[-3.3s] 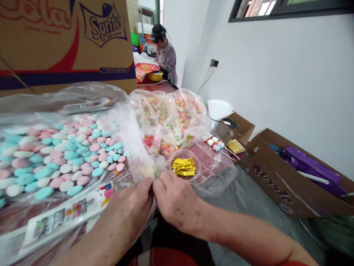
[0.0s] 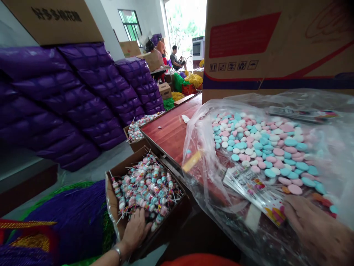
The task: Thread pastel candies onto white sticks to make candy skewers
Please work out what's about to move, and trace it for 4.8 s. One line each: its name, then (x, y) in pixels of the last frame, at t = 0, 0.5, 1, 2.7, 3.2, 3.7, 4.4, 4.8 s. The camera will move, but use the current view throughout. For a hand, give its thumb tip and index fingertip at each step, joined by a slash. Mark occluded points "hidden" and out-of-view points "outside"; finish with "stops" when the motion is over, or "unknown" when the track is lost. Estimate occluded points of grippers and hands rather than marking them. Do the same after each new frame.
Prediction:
printed clear candy wrapper: (257, 194) (257, 194) (241, 171) (308, 209) (288, 200) (286, 199) (280, 205) (287, 205)
left hand: (146, 222)/(144, 212) (156, 181)/(152, 189) (305, 202)/(311, 197) (325, 209)/(323, 215) (296, 199)/(288, 209) (298, 199)/(292, 209) (303, 204)/(288, 208) (309, 206)/(288, 207)
right hand: (291, 209)/(279, 207) (305, 205)/(292, 202) (336, 208)/(319, 209) unknown

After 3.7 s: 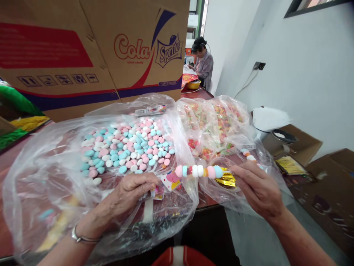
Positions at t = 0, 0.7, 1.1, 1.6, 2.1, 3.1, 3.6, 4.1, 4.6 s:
pastel candy skewer: (199, 171) (193, 184) (192, 178) (186, 189) (184, 215) (186, 223) (194, 234) (191, 220) (184, 213)
printed clear candy wrapper: (160, 185) (162, 191) (164, 188) (168, 198) (154, 265) outside (148, 237) (145, 214) (152, 185)
left hand: (155, 185)/(156, 194) (160, 185)/(160, 193) (161, 184)/(159, 192) (176, 206)/(172, 208) (193, 247)/(189, 220) (192, 242)/(191, 210) (208, 259)/(204, 220) (160, 171)/(165, 165) (161, 204)/(165, 171)
right hand: (237, 177)/(228, 172) (228, 178)/(220, 180) (226, 175)/(218, 179) (218, 179)/(213, 185) (213, 190)/(213, 201) (216, 204)/(218, 217) (223, 222)/(226, 235) (219, 230)/(217, 240) (204, 233)/(202, 240)

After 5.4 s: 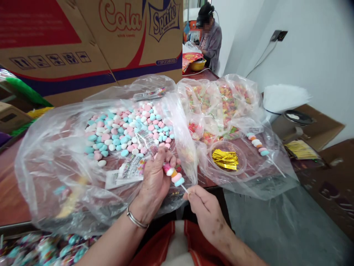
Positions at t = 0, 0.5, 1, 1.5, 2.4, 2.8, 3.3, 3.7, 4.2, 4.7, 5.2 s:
pastel candy skewer: (171, 172) (167, 174) (169, 171) (167, 172) (164, 169) (164, 169) (169, 167) (173, 163) (170, 167) stops
printed clear candy wrapper: (152, 151) (149, 155) (149, 155) (150, 154) (152, 152) (152, 151) (156, 154) (163, 149) (156, 154) (160, 157) (157, 151)
left hand: (166, 148)/(169, 152) (140, 141)/(152, 138) (157, 141)/(156, 152) (154, 144)/(159, 147) (151, 140)/(156, 148) (156, 141)/(158, 149) (162, 145)/(166, 151) (155, 146)/(166, 149) (159, 141)/(161, 145) (159, 144)/(165, 147) (159, 143)/(162, 144)
right hand: (189, 193)/(184, 204) (190, 196)/(186, 208) (196, 196)/(189, 198) (189, 196)/(184, 204) (188, 198)/(180, 201) (185, 199)/(177, 198) (189, 187)/(182, 194) (194, 190)/(187, 190) (193, 189)/(187, 193) (192, 185)/(186, 190) (190, 189)/(186, 194)

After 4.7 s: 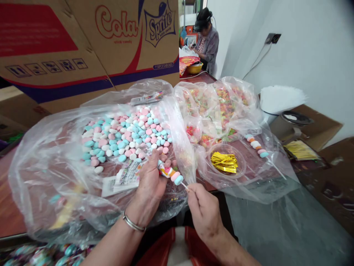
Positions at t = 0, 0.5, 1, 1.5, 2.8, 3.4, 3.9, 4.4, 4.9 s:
pastel candy skewer: (168, 171) (167, 171) (163, 175) (161, 173) (159, 170) (157, 169) (157, 171) (159, 172) (162, 169)
printed clear candy wrapper: (158, 162) (155, 156) (150, 162) (151, 161) (151, 165) (150, 162) (150, 166) (155, 167) (158, 166)
left hand: (157, 149)/(164, 152) (157, 148)/(160, 148) (152, 148)/(151, 153) (149, 146)/(151, 151) (149, 142)/(152, 150) (139, 144)/(144, 144) (150, 147)/(149, 150) unknown
right hand: (192, 191)/(186, 195) (189, 194)/(185, 200) (188, 198)/(181, 202) (182, 192)/(180, 203) (182, 188)/(177, 198) (182, 190)/(176, 196) (184, 192)/(177, 196) (182, 191)/(176, 197) (179, 186)/(176, 197)

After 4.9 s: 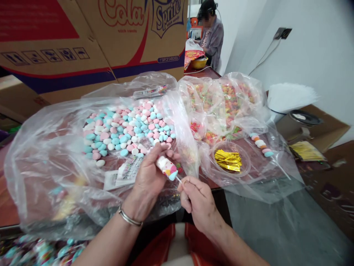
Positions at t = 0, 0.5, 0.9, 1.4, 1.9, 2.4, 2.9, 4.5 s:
pastel candy skewer: (165, 165) (162, 167) (163, 163) (160, 165) (165, 162) (164, 152) (169, 158) hidden
printed clear candy wrapper: (161, 162) (159, 165) (160, 160) (159, 162) (162, 158) (163, 151) (167, 156) (181, 168)
left hand: (164, 142)/(168, 147) (161, 143)/(157, 151) (156, 142)/(163, 142) (162, 142)/(158, 149) (172, 151)/(174, 155) (181, 163)/(189, 166) (187, 175)/(186, 190) unknown
right hand: (182, 182)/(178, 194) (186, 187)/(181, 193) (179, 178)/(179, 189) (184, 188)/(178, 192) (180, 177)/(174, 180) (184, 175)/(177, 179) (188, 174)/(182, 170) (188, 175)/(194, 187)

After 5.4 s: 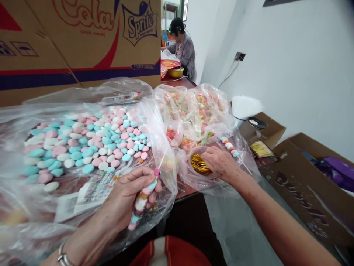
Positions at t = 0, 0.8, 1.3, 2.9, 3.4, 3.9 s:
pastel candy skewer: (142, 202) (158, 206) (143, 217) hidden hidden hidden
printed clear candy wrapper: (142, 202) (158, 206) (143, 217) hidden hidden hidden
printed clear candy wrapper: (101, 188) (101, 188) (101, 188) (101, 188) (114, 189) (115, 188)
left hand: (158, 176)/(152, 180) (169, 177)/(166, 179) (167, 202)/(171, 200) unknown
right hand: (206, 159)/(204, 162) (171, 177)/(173, 188) (169, 202)/(162, 200) (109, 231)/(108, 244) (142, 184)/(142, 183) (142, 176)/(137, 178)

